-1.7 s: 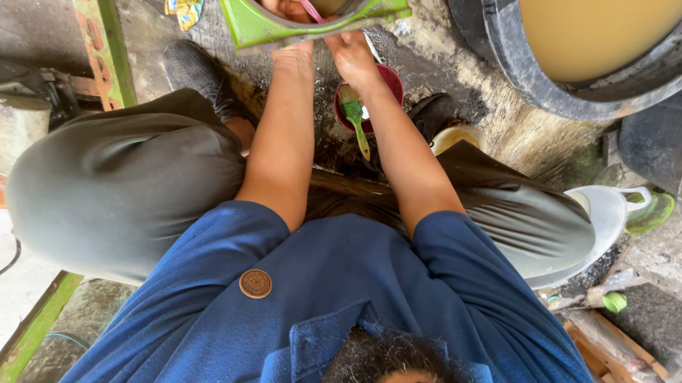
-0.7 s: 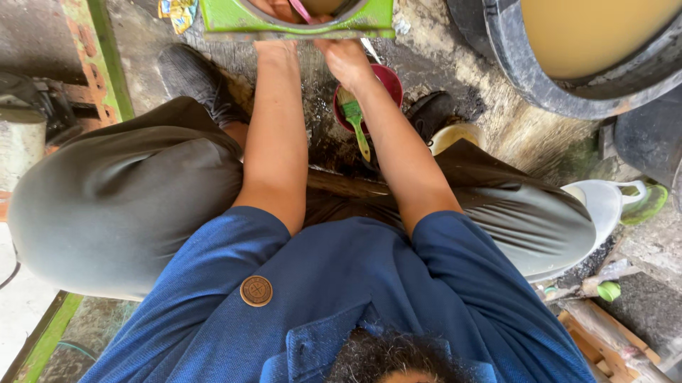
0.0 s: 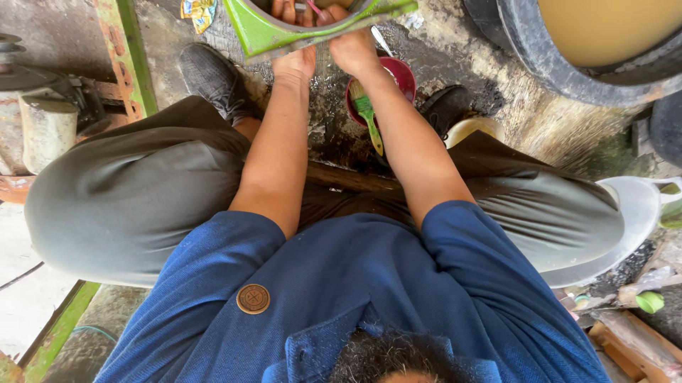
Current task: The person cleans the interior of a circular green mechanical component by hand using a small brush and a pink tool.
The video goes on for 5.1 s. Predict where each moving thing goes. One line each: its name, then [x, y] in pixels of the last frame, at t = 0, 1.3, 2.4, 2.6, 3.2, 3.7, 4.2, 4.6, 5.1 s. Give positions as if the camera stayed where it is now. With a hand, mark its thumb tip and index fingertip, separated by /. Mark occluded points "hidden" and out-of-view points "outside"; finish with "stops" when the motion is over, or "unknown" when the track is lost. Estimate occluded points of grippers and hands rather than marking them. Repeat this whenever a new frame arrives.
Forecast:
green circular metal housing: [309, 19] [293, 20] [295, 3] [300, 1] [300, 3] [274, 12] [262, 25] [258, 29] [250, 33]
pink toothbrush: [315, 9] [314, 9] [317, 7] [335, 16] [354, 32] [370, 47] [401, 62] [385, 63] [380, 66]
left hand: [283, 8]/outside [278, 3]/outside outside outside outside outside [261, 5]/[267, 5] [258, 17]/[266, 11] [261, 23]/[264, 17]
right hand: [320, 15]/[318, 19] [324, 10]/[326, 15] [325, 11]/[330, 19] [345, 25]/[344, 29] [321, 14]/[328, 23] [378, 58]/[391, 65] [406, 72]/[419, 71] [393, 76]/[403, 73] [386, 77]/[396, 78]

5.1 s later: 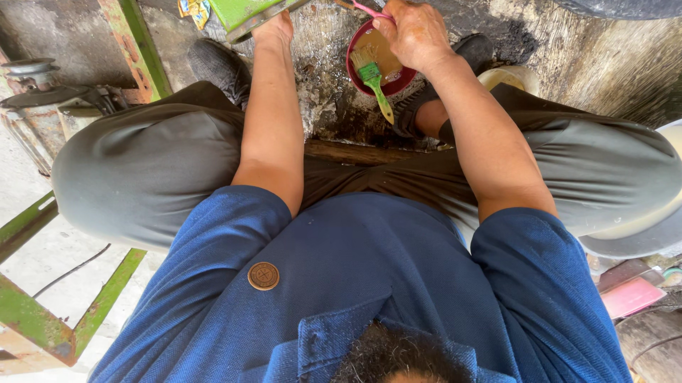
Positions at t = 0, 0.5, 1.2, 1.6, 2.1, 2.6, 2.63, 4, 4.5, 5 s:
green circular metal housing: [249, 12] [271, 8] outside outside outside outside outside outside outside outside
pink toothbrush: [369, 11] outside hidden hidden outside outside outside outside stops
right hand: [377, 22]/[390, 22] outside/[354, 0] unknown

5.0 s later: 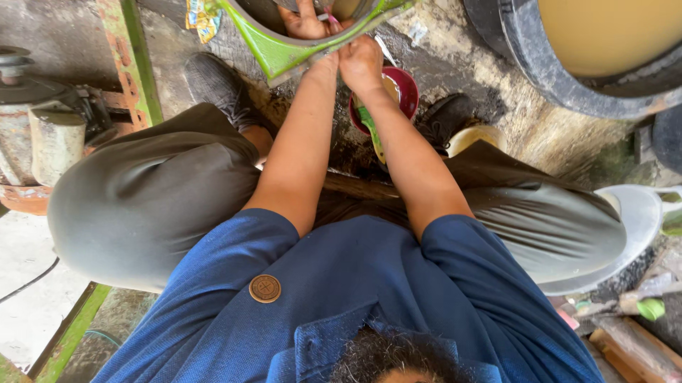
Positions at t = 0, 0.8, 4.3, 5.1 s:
green circular metal housing: [300, 27] [308, 25] [315, 38] [321, 38]
pink toothbrush: [334, 21] [347, 21] [354, 12] [359, 23]
left hand: outside outside outside [312, 5]/outside
right hand: [343, 38]/[344, 45] [357, 31]/[359, 41] [358, 26]/[351, 31] [367, 35]/[361, 37]

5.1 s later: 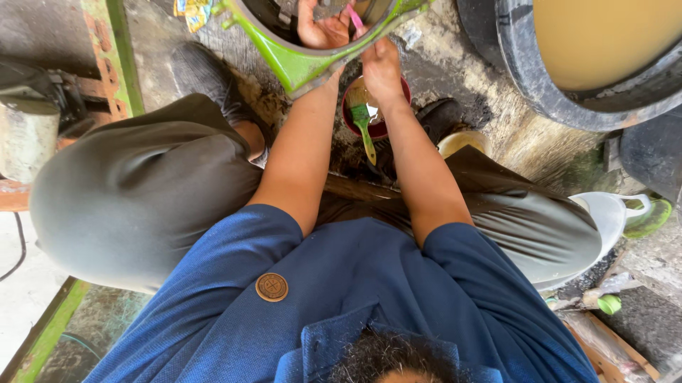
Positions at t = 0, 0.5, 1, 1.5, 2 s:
green circular metal housing: [315, 30] [317, 22] [324, 28] [329, 24] [335, 33]
right hand: [363, 33]/[356, 35] [360, 48]/[354, 51] [349, 50]/[343, 52] [357, 22]/[343, 27] [356, 38]/[341, 41]

